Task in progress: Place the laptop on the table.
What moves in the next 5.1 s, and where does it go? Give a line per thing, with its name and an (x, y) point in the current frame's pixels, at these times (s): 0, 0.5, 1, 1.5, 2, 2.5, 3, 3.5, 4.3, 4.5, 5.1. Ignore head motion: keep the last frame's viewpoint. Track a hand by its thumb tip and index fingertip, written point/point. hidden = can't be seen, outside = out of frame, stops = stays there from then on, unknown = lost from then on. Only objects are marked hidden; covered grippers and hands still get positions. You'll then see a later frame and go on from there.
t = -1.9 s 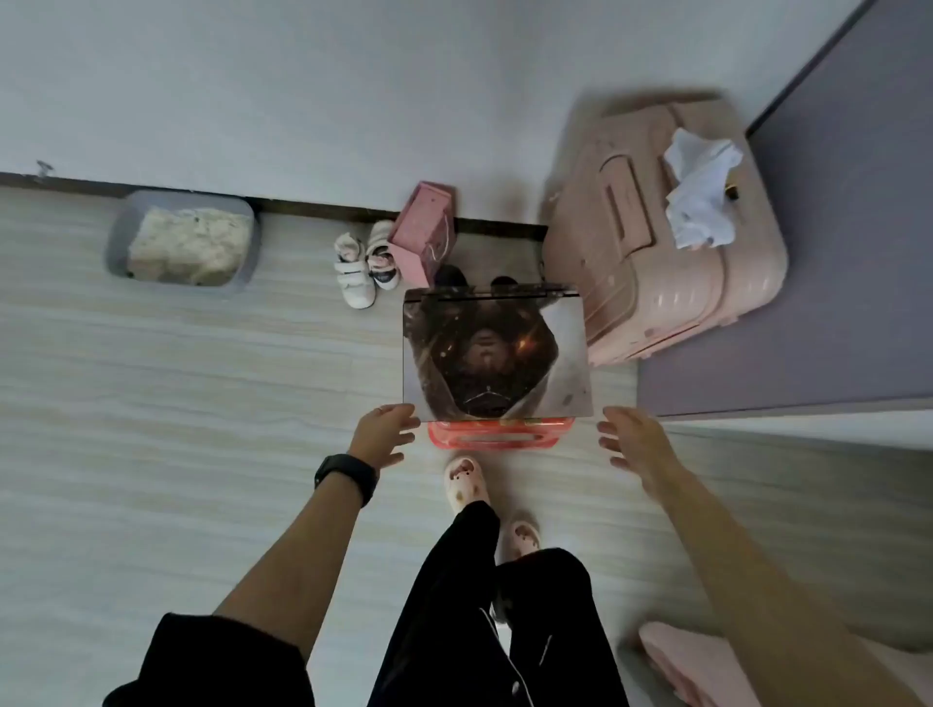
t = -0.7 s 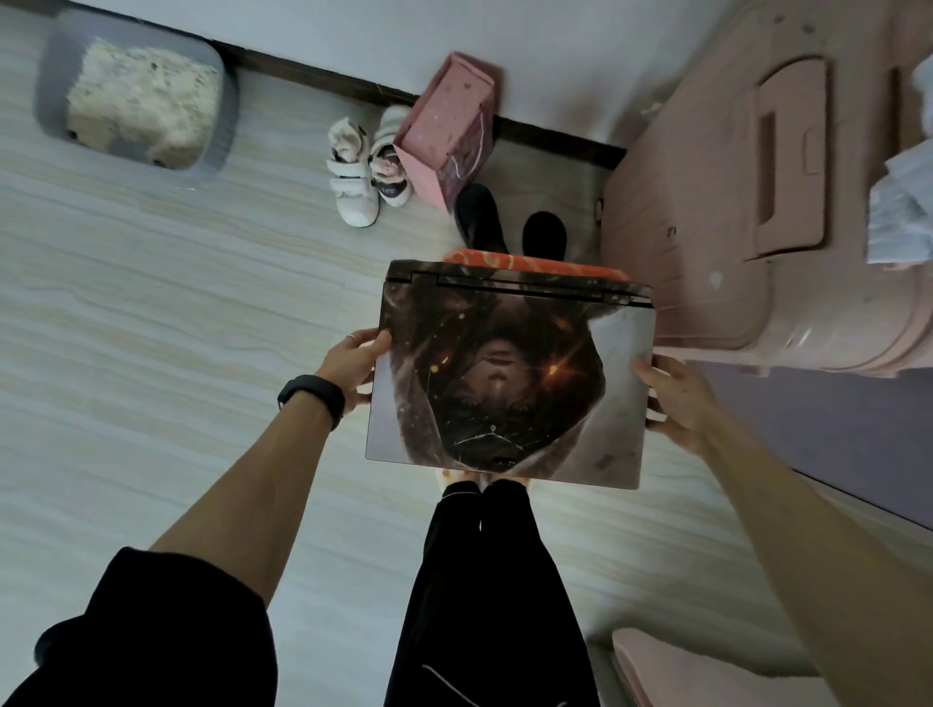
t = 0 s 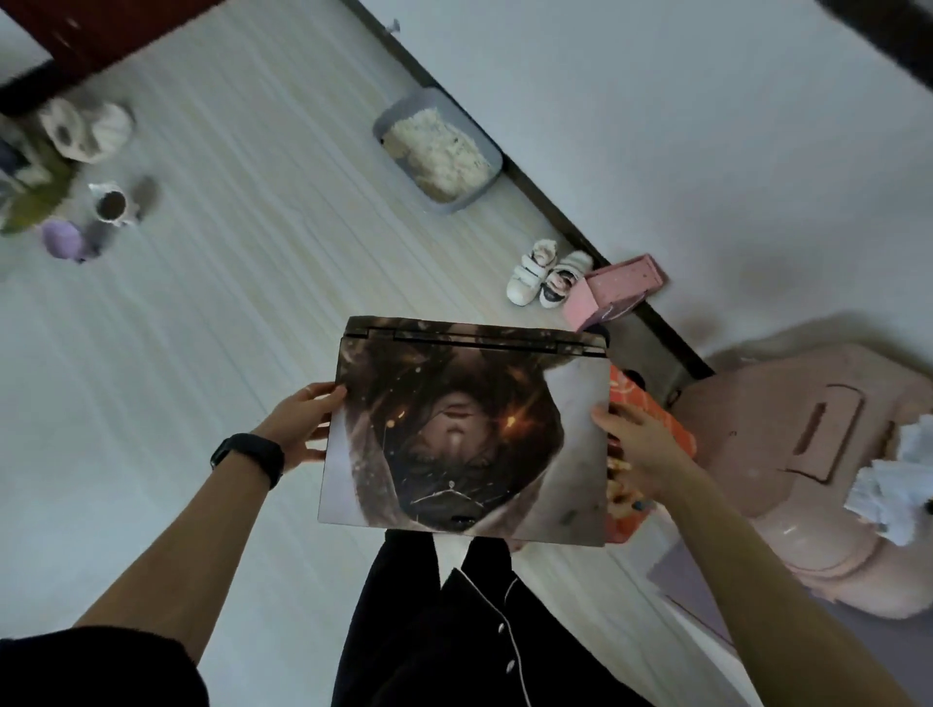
laptop with printed face artwork: (468, 430) (146, 404) outside outside outside outside outside outside outside outside outside
left hand: (348, 391)/(348, 393) outside outside outside outside outside outside outside outside outside outside
right hand: (591, 409)/(586, 410) (242, 308)/(255, 311) outside outside outside outside outside outside outside outside outside

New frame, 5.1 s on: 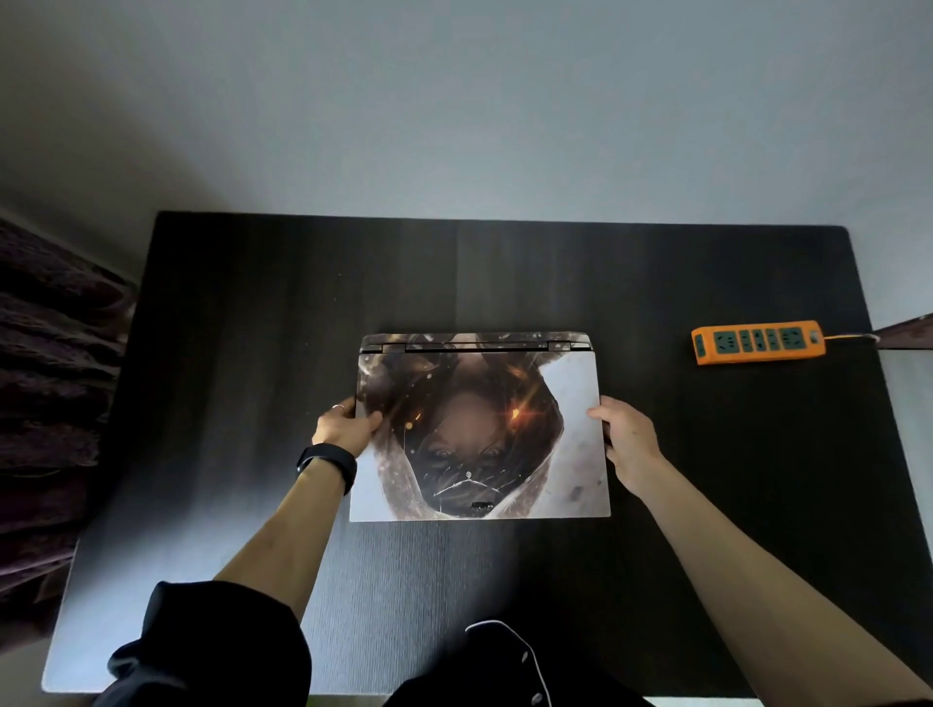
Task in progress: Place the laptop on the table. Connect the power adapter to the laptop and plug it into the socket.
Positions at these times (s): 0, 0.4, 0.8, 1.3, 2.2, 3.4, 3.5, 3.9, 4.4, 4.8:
laptop with printed face artwork: (478, 426) (481, 423) (480, 422) (484, 404) (484, 413) (486, 409) (486, 408) (485, 408) (499, 410) (499, 410)
left hand: (380, 417)/(366, 403) (397, 474)/(354, 426) (387, 523)/(371, 464) (395, 497)/(382, 437) (393, 507)/(379, 454) (394, 497)/(384, 448) (395, 499)/(383, 449) (391, 499)/(384, 449) (405, 563)/(390, 518) outside/(371, 688)
right hand: (585, 410)/(593, 400) (556, 469)/(598, 427) (545, 517)/(599, 453) (554, 505)/(601, 438) (558, 513)/(597, 450) (567, 507)/(606, 449) (567, 508)/(605, 451) (574, 510)/(607, 456) (554, 530)/(551, 487) (482, 653)/(456, 620)

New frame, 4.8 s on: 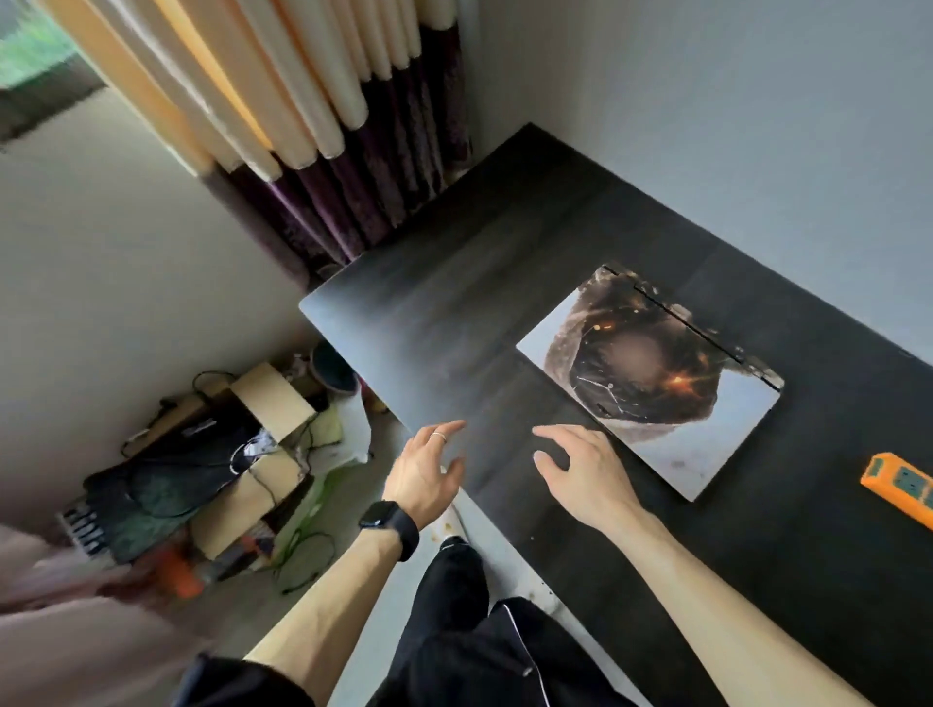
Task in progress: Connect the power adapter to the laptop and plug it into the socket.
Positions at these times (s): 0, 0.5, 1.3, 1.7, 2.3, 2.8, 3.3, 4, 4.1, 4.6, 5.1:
black power adapter with cable: (200, 427) (200, 427) (200, 427) (200, 427) (200, 427) (200, 427) (200, 427) (168, 438) (153, 437) (98, 442) (139, 436)
left hand: (458, 457)/(458, 422) (264, 577)/(262, 547) (90, 623)/(97, 599) (74, 559)/(79, 541) (104, 542)/(99, 541) (112, 545)/(86, 545) (107, 543)/(82, 541) (110, 546)/(96, 546) (105, 539)/(108, 544) (84, 487)/(110, 498) (123, 489)/(138, 489)
right hand: (540, 454)/(535, 429) (340, 518)/(336, 502) (166, 564)/(170, 550) (137, 489)/(143, 483) (196, 476)/(207, 468) (247, 472)/(255, 450) (205, 484)/(233, 478) (194, 487)/(195, 481) (172, 481)/(170, 481) (106, 498)/(75, 517) (135, 499)/(111, 509)

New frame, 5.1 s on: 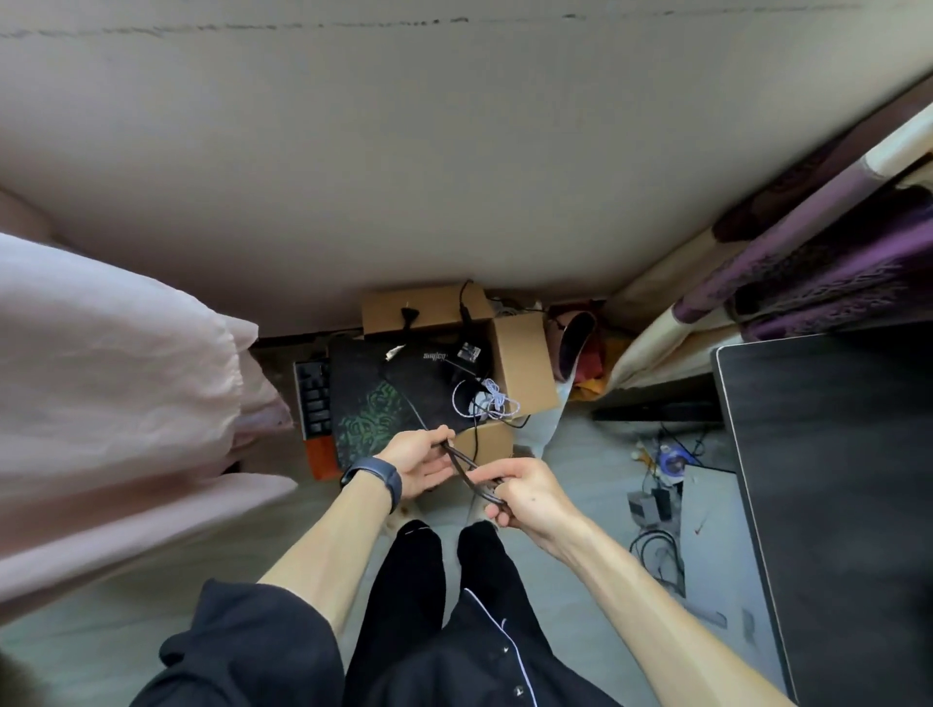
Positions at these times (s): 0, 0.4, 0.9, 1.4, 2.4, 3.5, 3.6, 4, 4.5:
black power adapter with cable: (464, 359) (462, 364) (395, 421) (492, 390) (826, 594) outside outside outside outside
left hand: (450, 432)/(458, 439) (434, 399)/(443, 414) (415, 435)/(416, 431) (453, 406)/(381, 312) (805, 610)/(783, 638) outside outside outside outside
right hand: (514, 504)/(473, 486) (499, 451)/(487, 469) (441, 332)/(421, 339) (533, 336)/(543, 384) outside outside outside unknown

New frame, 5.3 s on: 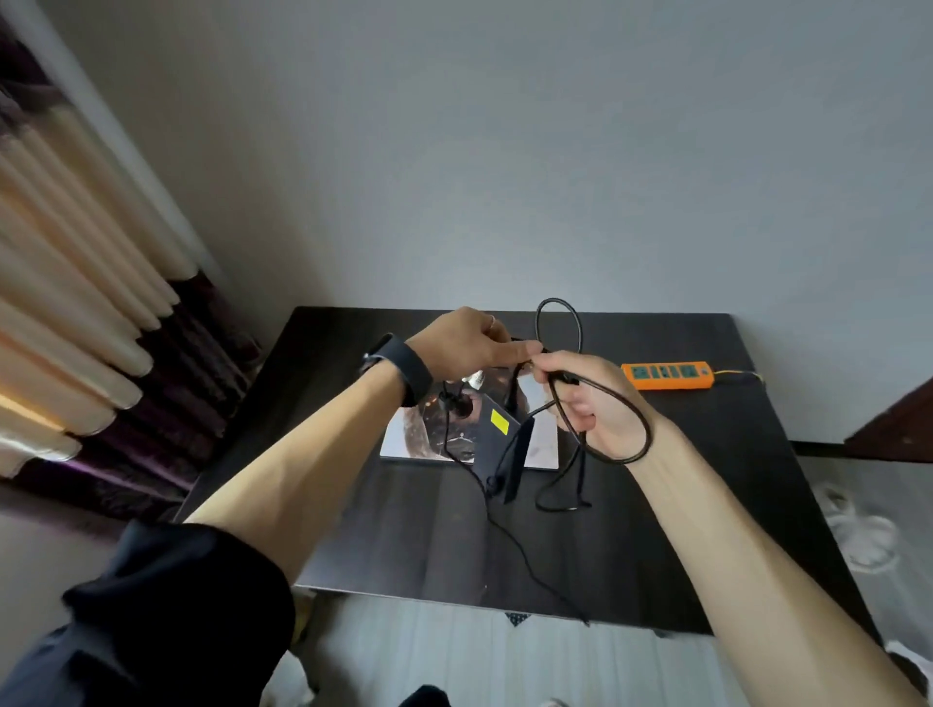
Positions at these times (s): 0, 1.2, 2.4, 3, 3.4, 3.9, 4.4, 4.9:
black power adapter with cable: (504, 449) (598, 351) (525, 287) (511, 294) (569, 285) (599, 310) (595, 308) (579, 314)
left hand: (543, 341)/(507, 362) (483, 225)/(489, 225) (442, 356)/(438, 354) (409, 334)/(412, 331) (431, 331)/(433, 330) (471, 318)/(468, 316) (500, 338)/(494, 335) (482, 406)/(478, 412)
right hand: (535, 359)/(546, 381) (650, 321)/(653, 330) (514, 267)/(517, 275) (520, 290)/(517, 299) (601, 299)/(600, 301) (647, 323)/(658, 333) (528, 363)/(542, 366) (543, 354)/(550, 356)

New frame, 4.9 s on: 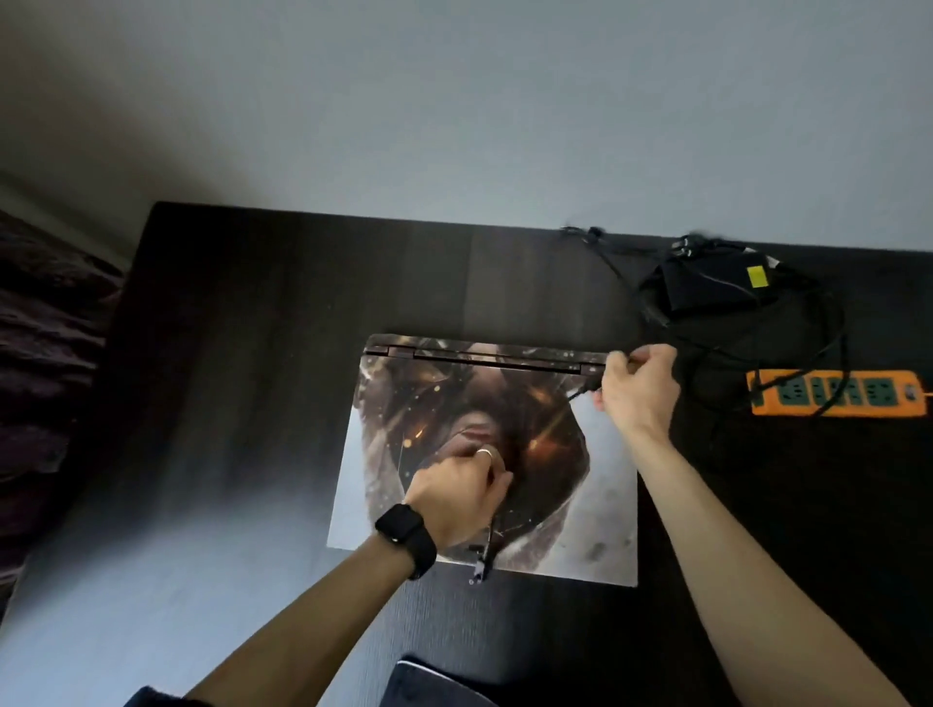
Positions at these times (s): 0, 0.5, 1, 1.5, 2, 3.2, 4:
laptop with printed face artwork: (488, 455) (488, 455) (488, 455) (488, 455) (483, 460) (477, 469) (478, 473)
left hand: (506, 473)/(497, 471) (502, 433)/(494, 425) (517, 377)/(520, 364) (555, 336)/(544, 321) (551, 393)/(507, 351) (556, 404)/(516, 369) (540, 394)/(506, 369)
right hand: (623, 356)/(633, 359) (604, 333)/(608, 326) (573, 360)/(570, 372) (566, 329)/(558, 346) (605, 330)/(600, 335) (557, 336)/(550, 323) (543, 348)/(531, 343)

